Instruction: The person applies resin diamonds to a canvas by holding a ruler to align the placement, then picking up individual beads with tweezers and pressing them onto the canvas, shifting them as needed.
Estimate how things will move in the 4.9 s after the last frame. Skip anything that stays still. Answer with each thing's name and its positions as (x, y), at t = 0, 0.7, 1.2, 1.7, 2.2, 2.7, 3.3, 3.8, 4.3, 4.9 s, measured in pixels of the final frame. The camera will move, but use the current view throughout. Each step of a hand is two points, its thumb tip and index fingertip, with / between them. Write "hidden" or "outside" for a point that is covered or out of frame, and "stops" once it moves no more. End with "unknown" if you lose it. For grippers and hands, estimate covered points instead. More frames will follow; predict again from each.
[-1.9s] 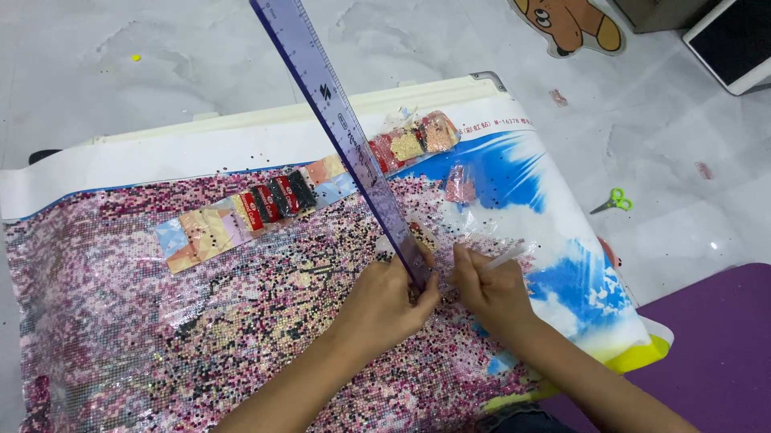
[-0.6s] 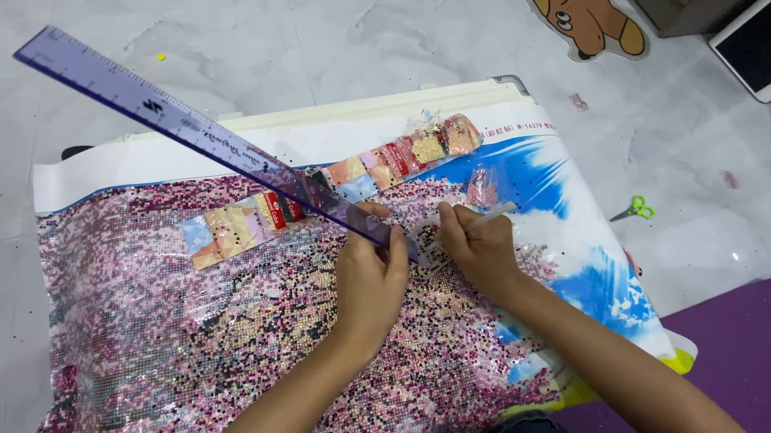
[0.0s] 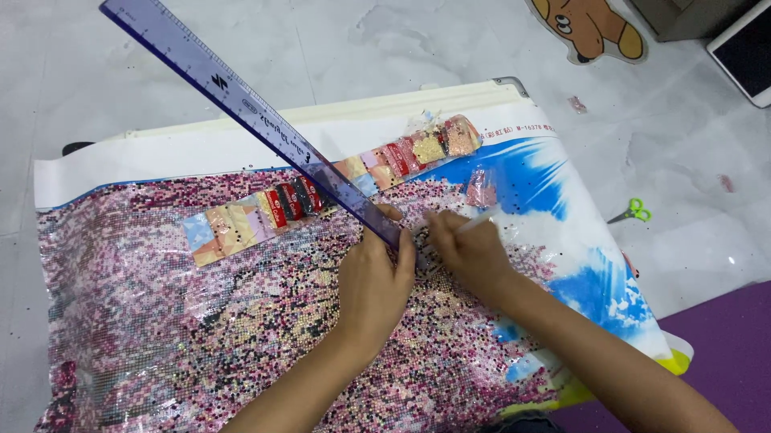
translucent purple ruler: (259, 123) (245, 143) (370, 124) (365, 122) (365, 124) (362, 123) (364, 124) (213, 157) (216, 153) (247, 127)
thin white bead applicator pen: (464, 227) (518, 245) (525, 272) (519, 267) (509, 259) (488, 239) (482, 232) (504, 243) (471, 205) (452, 215)
left hand: (408, 236)/(404, 224) (435, 251)/(429, 238) (455, 281)/(453, 270) (455, 284)/(452, 270) (453, 277)/(451, 265) (448, 277)/(446, 266) (450, 279)/(447, 269) (425, 238)/(421, 232) (391, 220)/(384, 213) (395, 228)/(392, 217)
right hand: (429, 213)/(435, 247) (515, 211)/(494, 252) (485, 252)/(472, 290) (480, 251)/(473, 291) (469, 250)/(461, 276) (458, 241)/(459, 271) (452, 240)/(459, 280) (489, 215)/(484, 262) (432, 199)/(437, 235) (418, 206)/(434, 236)

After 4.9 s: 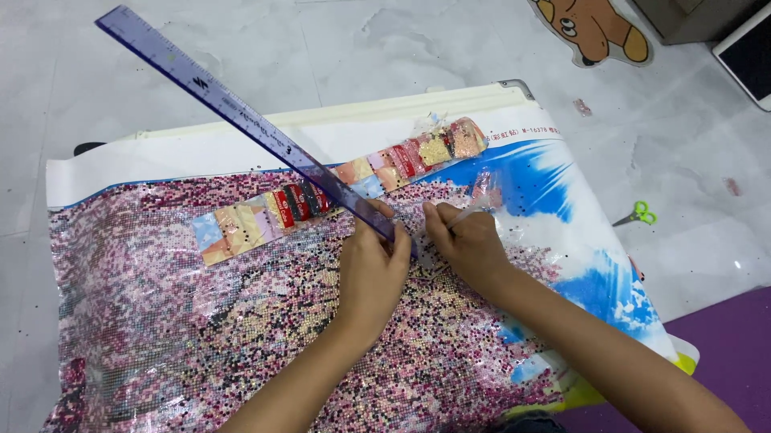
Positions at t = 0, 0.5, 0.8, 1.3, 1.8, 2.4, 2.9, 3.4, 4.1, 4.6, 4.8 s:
translucent purple ruler: (257, 130) (258, 128) (254, 145) (372, 134) (378, 133) (384, 137) (581, 183) (598, 254) (598, 272) stops
thin white bead applicator pen: (458, 218) (477, 210) (530, 240) (544, 274) (527, 287) (517, 297) (575, 262) (557, 267) (485, 197) (473, 202) (494, 192)
left hand: (401, 230)/(398, 219) (405, 231)/(401, 221) (439, 247)/(433, 236) (471, 283)/(464, 271) (469, 285)/(464, 272) (469, 290)/(465, 273) (478, 305)/(459, 323) (493, 329)/(461, 328) (496, 335)/(466, 321) (495, 334)/(457, 326) (493, 335)/(457, 331)
right hand: (424, 209)/(440, 239) (445, 197)/(436, 233) (525, 204)/(502, 253) (501, 255)/(493, 296) (489, 266)/(491, 305) (476, 275)/(489, 310) (557, 237)/(523, 267) (556, 232)/(525, 266) (444, 191)/(456, 224) (441, 193)/(454, 227) (456, 183)/(447, 218)

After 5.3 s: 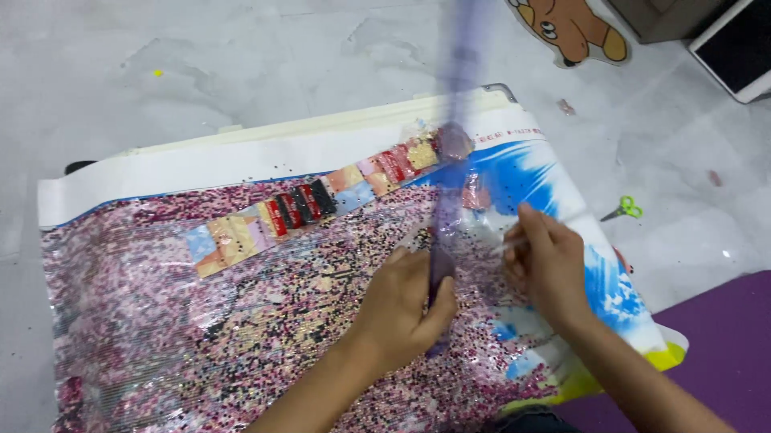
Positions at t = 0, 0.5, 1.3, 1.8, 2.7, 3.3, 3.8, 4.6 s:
translucent purple ruler: (454, 156) (391, 149) (392, 148) (400, 153) (350, 152) (207, 184) (217, 179) (220, 177)
thin white bead applicator pen: (542, 233) (528, 279) (528, 289) (501, 312) (553, 248) (460, 206) (449, 212) (455, 213)
left hand: (454, 279)/(442, 303) (454, 275)/(459, 268) (451, 277)/(454, 271) (451, 275)/(452, 273) (439, 257)/(449, 265) (355, 215)/(366, 212) stops
right hand: (524, 206)/(511, 241) (482, 272)/(487, 307) (484, 276)/(491, 311) (462, 287)/(486, 319) (510, 230)/(496, 264) (430, 193)/(420, 231) (416, 199)/(410, 233) (426, 197)/(416, 233)

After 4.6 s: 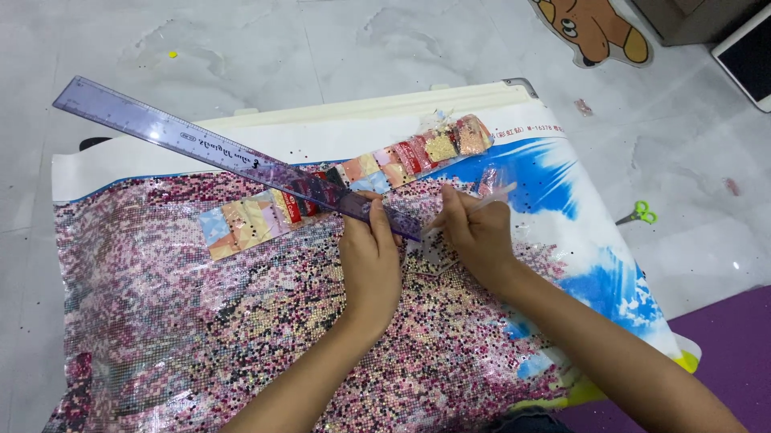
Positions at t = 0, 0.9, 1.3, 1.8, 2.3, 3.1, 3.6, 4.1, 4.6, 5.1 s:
translucent purple ruler: (239, 160) (405, 134) (418, 138) (416, 140) (421, 142) (419, 137) (412, 137) stops
thin white bead applicator pen: (473, 208) (557, 268) (541, 276) (523, 296) (508, 314) (505, 253) (500, 250) (509, 252) (521, 249) (514, 272)
left hand: (375, 206)/(385, 205) (471, 270)/(474, 263) (472, 271)/(469, 272) (468, 270)/(471, 267) (468, 273)/(465, 270) (462, 269)/(466, 267) (457, 266)/(458, 269) (458, 265)/(463, 266) stops
right hand: (445, 191)/(432, 228) (521, 251)/(502, 292) (499, 267)/(492, 299) (490, 284)/(491, 308) (476, 285)/(489, 319) (473, 255)/(476, 293) (467, 257)/(473, 292) (477, 255)/(475, 299) (488, 249)/(479, 293) (478, 276)/(491, 300)

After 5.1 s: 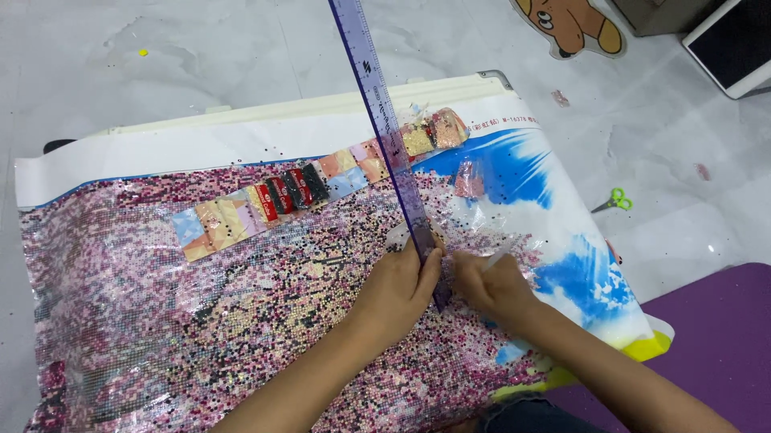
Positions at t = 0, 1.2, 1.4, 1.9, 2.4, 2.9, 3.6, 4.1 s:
translucent purple ruler: (384, 129) (208, 146) (241, 115) (273, 110) (371, 122) (396, 132) stops
thin white bead applicator pen: (492, 261) (478, 191) (473, 209) (478, 205) (528, 255) (506, 279) (492, 293) (507, 278)
left hand: (436, 257)/(441, 258) (354, 198)/(368, 199) (371, 206)/(383, 208) (382, 216)/(393, 215) (445, 256)/(449, 252) (449, 267)/(451, 265) (448, 261)/(447, 261) (447, 263)/(448, 259)
right hand: (456, 266)/(470, 289) (428, 187)/(439, 222) (433, 198)/(442, 237) (448, 189)/(442, 227) (493, 241)/(480, 282) (472, 259)/(473, 297) (460, 266)/(475, 301) (469, 266)/(474, 289)

